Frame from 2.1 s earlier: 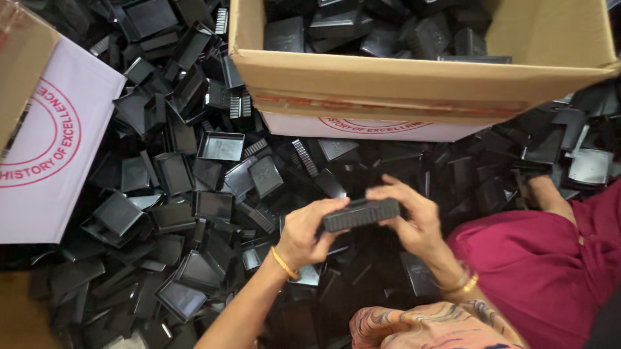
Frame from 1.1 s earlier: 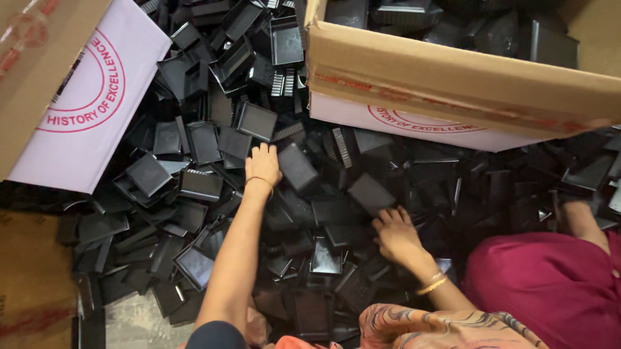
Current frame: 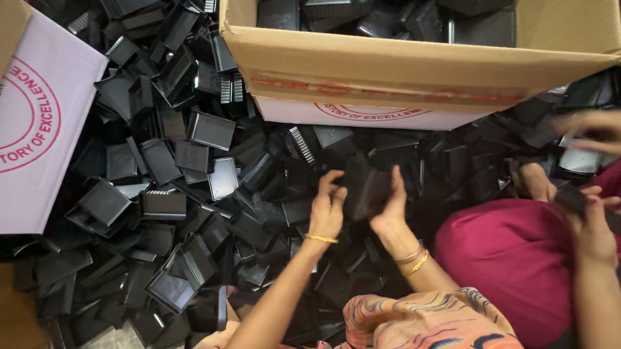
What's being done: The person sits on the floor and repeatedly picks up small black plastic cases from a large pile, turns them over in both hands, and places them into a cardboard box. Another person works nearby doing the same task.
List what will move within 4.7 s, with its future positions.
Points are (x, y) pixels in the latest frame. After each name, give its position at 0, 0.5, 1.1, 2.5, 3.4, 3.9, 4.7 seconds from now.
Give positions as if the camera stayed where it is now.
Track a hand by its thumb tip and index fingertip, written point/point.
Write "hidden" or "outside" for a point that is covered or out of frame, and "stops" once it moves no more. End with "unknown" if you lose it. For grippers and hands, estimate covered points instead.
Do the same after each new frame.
black plastic case half: (355, 189) (358, 194) (369, 196) hidden hidden hidden hidden
left hand: (344, 189)/(340, 174) (366, 207)/(346, 179) (383, 230)/(369, 188) (239, 181)/(238, 168) (331, 213)/(328, 182) (338, 217)/(334, 182) (227, 73)/(204, 52)
right hand: (397, 170)/(371, 171) (383, 177)/(380, 163) (386, 210)/(381, 172) (336, 198)/(336, 167) (346, 212)/(348, 159) (351, 202)/(360, 150) (331, 197)/(340, 170)

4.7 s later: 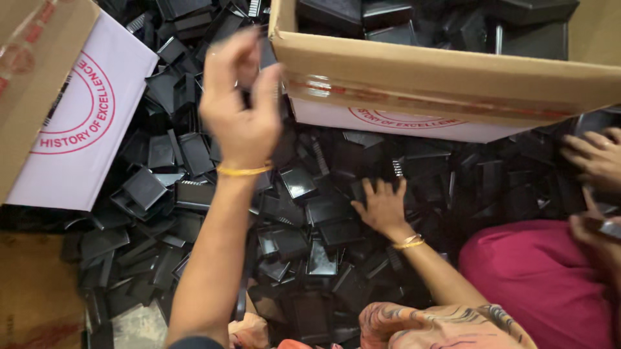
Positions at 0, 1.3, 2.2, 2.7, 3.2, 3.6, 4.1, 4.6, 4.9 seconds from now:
black plastic case: hidden (359, 194) (407, 144) hidden hidden hidden hidden hidden hidden
black plastic case: hidden hidden hidden hidden (373, 186) (362, 208) (363, 194) (371, 195) (376, 193)
left hand: (268, 75)/(248, 55) (361, 221)/(363, 193) (349, 154)/(368, 141) (262, 157)/(259, 154) (307, 183)/(284, 175) (328, 203)/(340, 180) (363, 216)/(357, 185) (364, 225)/(363, 195) (371, 228)/(363, 188)
right hand: (354, 203)/(367, 176) (383, 207)/(373, 168) (380, 178)/(396, 152) (348, 232)/(342, 212) (386, 204)/(402, 164) (375, 193)/(367, 183) (380, 200)/(387, 163) (391, 206)/(396, 157) (398, 187)/(398, 158)

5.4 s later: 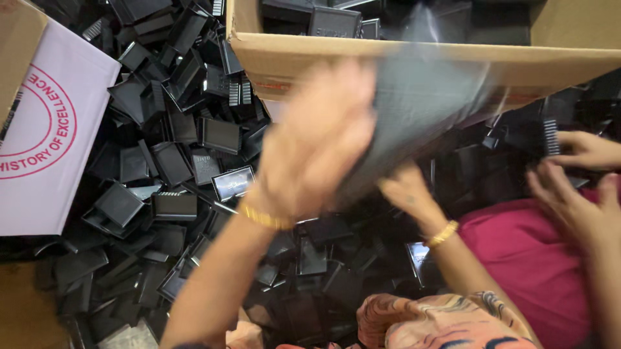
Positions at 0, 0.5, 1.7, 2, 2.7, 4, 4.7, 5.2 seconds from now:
black plastic case: hidden hidden (353, 193) (352, 199) (415, 86) hidden hidden hidden
black plastic case: hidden hidden hidden hidden hidden (362, 174) (359, 190) (364, 182)
left hand: (358, 132)/(366, 97) (316, 202)/(306, 178) (356, 224)/(351, 184) (353, 227)/(353, 189) (347, 118)/(370, 93) (334, 184)/(319, 176) (361, 222)/(357, 191) (352, 202)/(345, 173)
right hand: (365, 175)/(368, 149) (348, 230)/(347, 215) (363, 220)/(365, 166) (360, 227)/(365, 169) (363, 172)/(377, 138) (374, 200)/(395, 157) (367, 221)/(369, 158) (384, 189)/(385, 160)

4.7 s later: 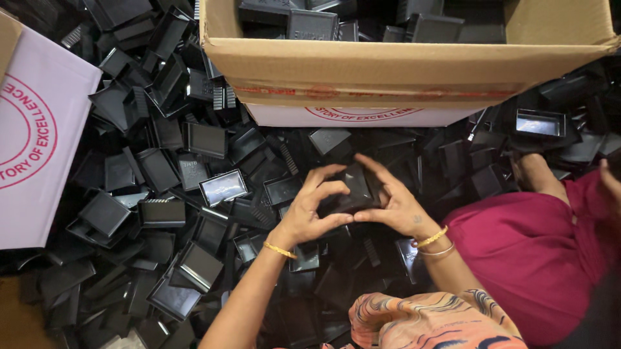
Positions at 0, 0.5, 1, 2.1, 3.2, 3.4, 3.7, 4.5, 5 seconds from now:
black plastic case: hidden hidden hidden (324, 230) (340, 192) (343, 190) (346, 185) hidden hidden
left hand: (352, 222)/(347, 191) (342, 202)/(333, 174) (263, 48)/(240, 20) (254, 196)/(256, 179) (338, 225)/(335, 189) (338, 225)/(341, 190) (330, 209)/(329, 178) (226, 140)/(222, 133) (241, 208)/(233, 193)
right hand: (358, 220)/(358, 157) (374, 188)/(374, 159) (352, 234)/(360, 209) (342, 241)/(336, 212) (350, 218)/(347, 162) (351, 218)/(352, 161) (365, 192)/(362, 158) (317, 212)/(330, 189) (344, 206)/(339, 169)

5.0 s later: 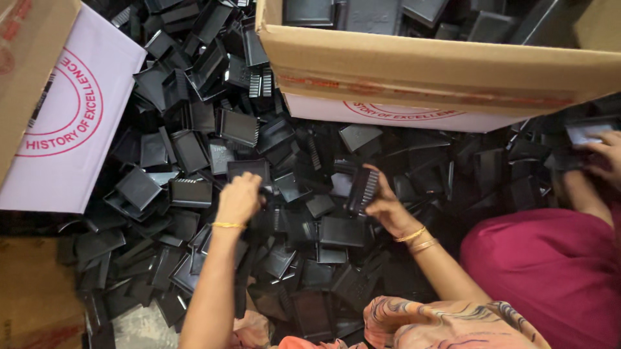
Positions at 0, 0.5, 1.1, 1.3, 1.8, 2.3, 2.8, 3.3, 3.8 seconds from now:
black plastic case: (362, 190) (350, 185) (371, 182) (372, 188) hidden hidden hidden hidden hidden
black plastic case half: (343, 232) (343, 232) (343, 232) (343, 232) (332, 231) (448, 165) (477, 170) (464, 172) (419, 185)
left hand: (263, 197)/(257, 182) (346, 219)/(334, 198) (342, 208)/(347, 180) (345, 205)/(347, 177) (294, 43)/(271, 1) (349, 220)/(353, 209) (368, 219)/(371, 208) (382, 230)/(382, 212) (323, 220)/(325, 197)
right hand: (367, 205)/(365, 168) (366, 206)/(371, 166) (385, 191)/(388, 151) (387, 189)/(389, 167) (340, 252)/(336, 219) (456, 169)/(480, 145) (491, 171)/(513, 151) (473, 174)/(486, 151) (421, 184)/(438, 157)

